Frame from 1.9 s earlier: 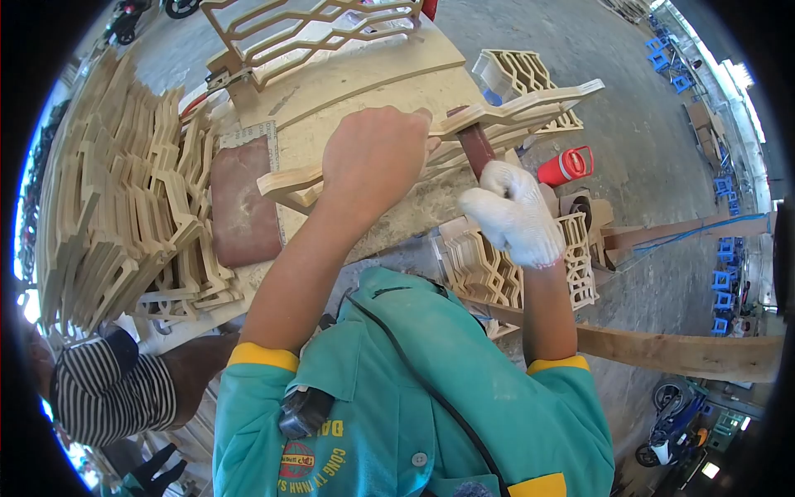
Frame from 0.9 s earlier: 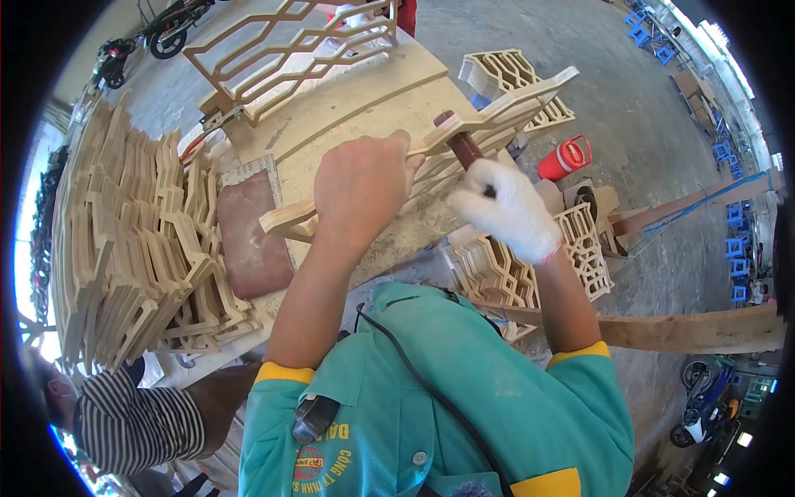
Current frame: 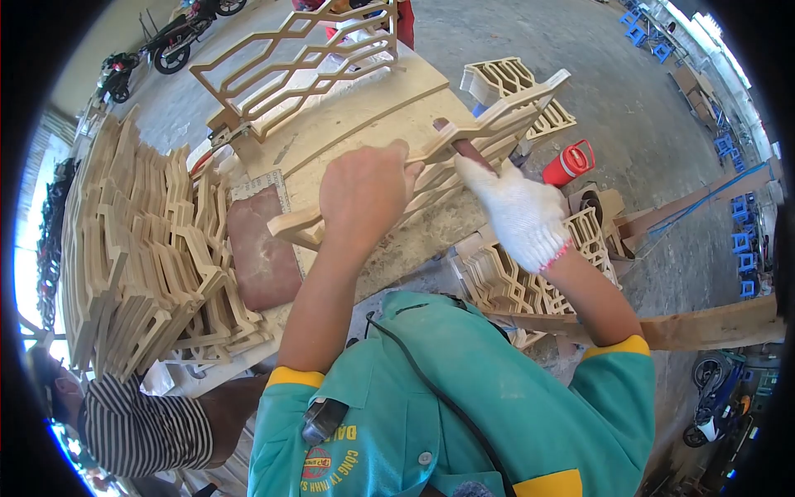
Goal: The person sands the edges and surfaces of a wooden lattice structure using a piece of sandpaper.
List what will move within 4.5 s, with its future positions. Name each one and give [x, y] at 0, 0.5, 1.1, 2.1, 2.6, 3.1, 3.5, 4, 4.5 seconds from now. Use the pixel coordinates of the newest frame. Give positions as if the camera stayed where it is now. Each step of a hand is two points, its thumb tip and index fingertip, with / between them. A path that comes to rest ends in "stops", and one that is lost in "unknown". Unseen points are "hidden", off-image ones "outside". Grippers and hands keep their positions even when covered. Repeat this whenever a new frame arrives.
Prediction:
wooden lattice panel: [432, 171] [428, 176] [400, 156] [416, 150] [415, 141] stops
reddish-brown sandpaper stick: [472, 154] [471, 156] [436, 144] [429, 145] [429, 136] [427, 129] [434, 126] [431, 131] [427, 128]
left hand: [421, 169]/[393, 170] [415, 165]/[389, 163] [392, 150]/[373, 158] [384, 138]/[360, 144] [375, 135]/[353, 135] stops
right hand: [493, 206]/[477, 176] [485, 203]/[487, 194] [446, 190]/[447, 177] [459, 164]/[463, 162] [455, 157]/[458, 151] [444, 159]/[452, 153] [443, 158]/[453, 150] [434, 164]/[451, 151] [444, 158]/[454, 144]

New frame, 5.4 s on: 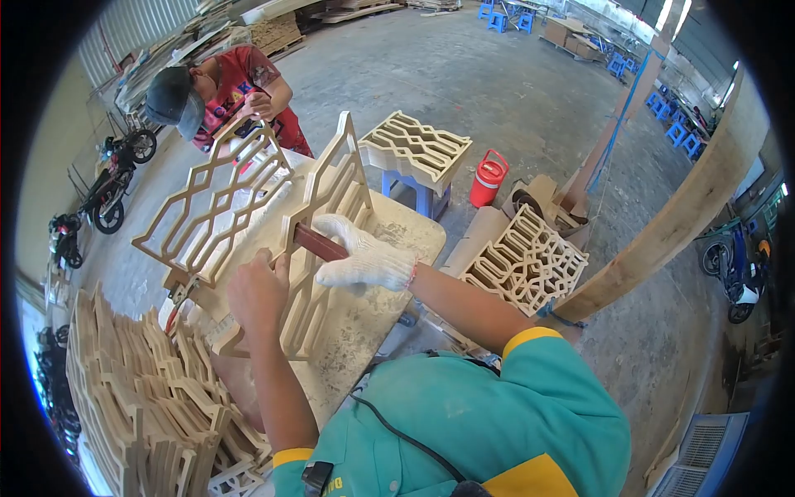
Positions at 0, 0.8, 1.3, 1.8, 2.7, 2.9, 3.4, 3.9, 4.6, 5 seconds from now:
wooden lattice panel: [308, 252] [311, 254] [312, 252] [312, 256] [312, 258] [308, 260] [305, 273] [306, 273] [312, 280] [303, 284]
reddish-brown sandpaper stick: [324, 247] [322, 242] [325, 242] [324, 250] [325, 248] [326, 253] [326, 245] [328, 250] [338, 260] [313, 257]
left hand: [282, 257]/[266, 262] [285, 260]/[270, 268] [285, 259]/[268, 266] [284, 260]/[267, 266] [285, 262]/[268, 269] [287, 262]/[270, 268] [287, 264]/[273, 269] [290, 267]/[275, 273] [298, 275]/[282, 273] [288, 281]/[270, 279]
right hand: [321, 276]/[320, 251] [324, 275]/[345, 271] [326, 262]/[342, 263] [328, 266]/[340, 273] [327, 276]/[350, 286] [332, 287]/[348, 283] [346, 283]/[358, 269] [357, 287]/[361, 274] [364, 290]/[367, 282] [340, 293]/[337, 284]

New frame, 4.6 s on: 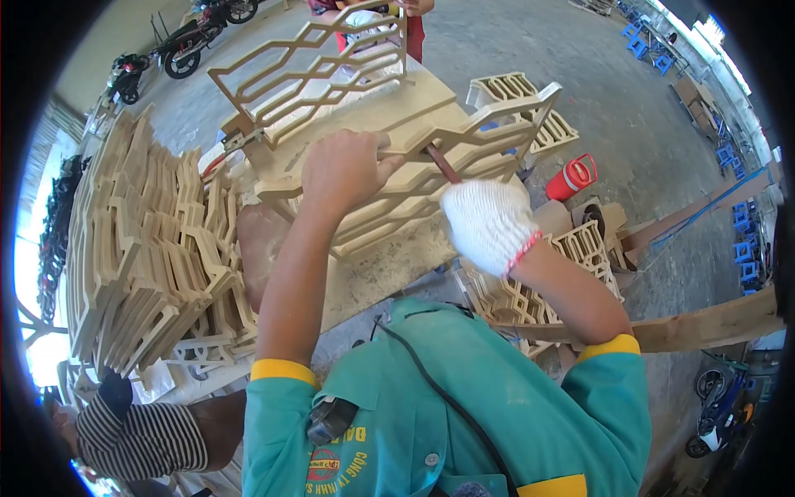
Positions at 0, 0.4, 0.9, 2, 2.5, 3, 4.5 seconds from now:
wooden lattice panel: [410, 176] [397, 176] [396, 167] [384, 190] [396, 192] [410, 194] [398, 184]
reddish-brown sandpaper stick: [447, 170] [420, 155] [422, 159] [417, 168] [420, 165] [449, 195] [421, 155]
left hand: [399, 164]/[379, 155] [385, 165]/[362, 156] [383, 162]/[360, 153] [386, 169]/[362, 155] [389, 174]/[365, 159] [391, 182]/[371, 170] [386, 167]/[365, 161]
right hand: [461, 213]/[465, 208] [432, 205]/[430, 195] [436, 199]/[441, 198] [437, 173]/[446, 191] [434, 181]/[437, 195] [460, 196]/[464, 218] [427, 179]/[445, 199]

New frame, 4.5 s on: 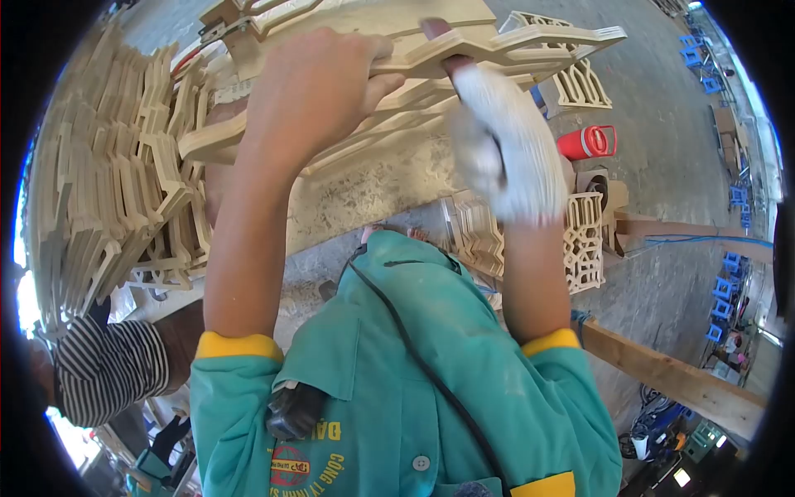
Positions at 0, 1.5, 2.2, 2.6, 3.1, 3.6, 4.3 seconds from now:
reddish-brown sandpaper stick: [457, 68] [456, 78] [479, 107] [464, 71] [472, 94] [558, 126] outside
left hand: [396, 74]/[367, 61] [394, 79]/[372, 55] [392, 71]/[365, 53] [393, 73]/[365, 58] [387, 68]/[359, 56] [389, 75]/[362, 56] outside
right hand: [459, 107]/[475, 140] [455, 121]/[449, 107] [488, 115]/[482, 121] [480, 101]/[482, 127] [475, 119]/[479, 140] [531, 162]/[533, 147] outside

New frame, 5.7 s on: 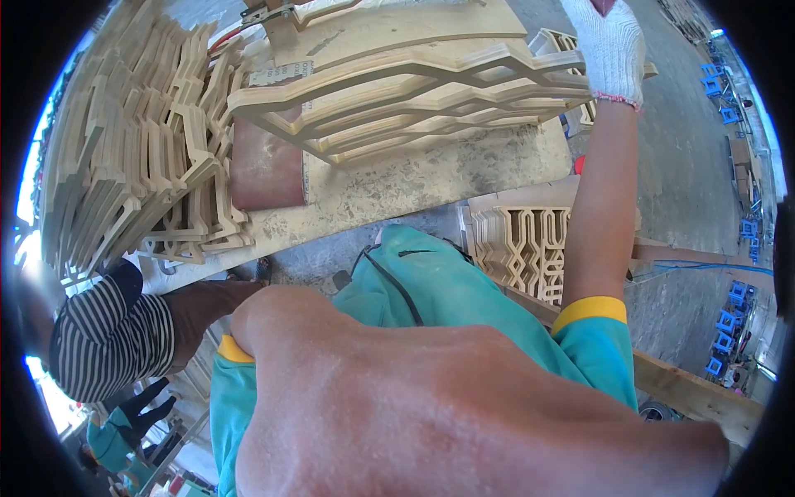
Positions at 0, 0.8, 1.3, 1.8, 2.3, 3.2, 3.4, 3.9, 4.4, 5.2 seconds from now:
wooden lattice panel: [429, 99] [433, 101] [440, 92] [450, 90] [475, 82] [491, 81] [483, 77] [463, 73] [441, 79] [432, 87]
reddish-brown sandpaper stick: [602, 6] [604, 9] [607, 11] [651, 24] [514, 109] [523, 99] [513, 89] [490, 68] [472, 35] [492, 69]
left hand: outside outside [537, 298]/[494, 258] [446, 61]/[409, 48] [439, 51]/[404, 41] [439, 49]/[401, 32] [444, 54]/[404, 36] [440, 53]/[403, 39] [443, 59]/[404, 46] [439, 60]/[405, 43]
right hand: outside/[595, 8] outside/[597, 10] outside/[602, 13] [612, 9]/[618, 8] [503, 156]/[516, 150] [531, 158]/[527, 137] [521, 125]/[518, 99] [482, 124]/[497, 118] [471, 107]/[488, 100] [492, 118]/[499, 114]

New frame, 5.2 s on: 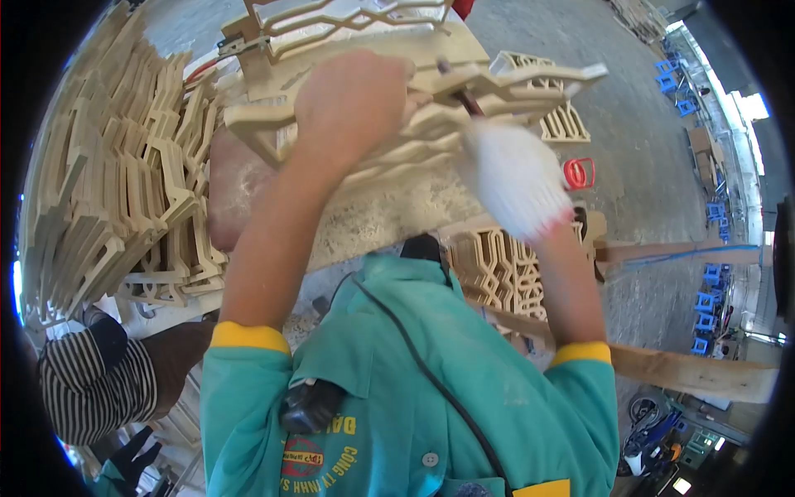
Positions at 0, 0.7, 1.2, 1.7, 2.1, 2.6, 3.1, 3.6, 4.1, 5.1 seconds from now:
wooden lattice panel: [416, 124] [418, 114] [410, 110] [413, 110] [415, 112] [411, 111] [401, 104] [399, 107] [404, 112] [460, 60]
reddish-brown sandpaper stick: [470, 104] [477, 103] [461, 95] [470, 110] [475, 115] [450, 136] [446, 113] [433, 126] [434, 146] [529, 177]
left hand: [423, 99]/[391, 81] [419, 85]/[384, 70] [415, 79]/[384, 62] [415, 80]/[383, 65] [421, 87]/[387, 70] [423, 75]/[389, 67] [425, 76]/[391, 73] [424, 80]/[390, 72] [427, 97]/[400, 83] [340, 101]/[327, 93]
right hand: [472, 151]/[477, 146] [471, 136]/[505, 153] [482, 118]/[502, 141] [506, 117]/[522, 145] [505, 126]/[518, 159] [436, 188]/[459, 196] [418, 165]/[429, 165] [413, 170]/[430, 169] [418, 181]/[444, 182] [501, 206]/[510, 227]

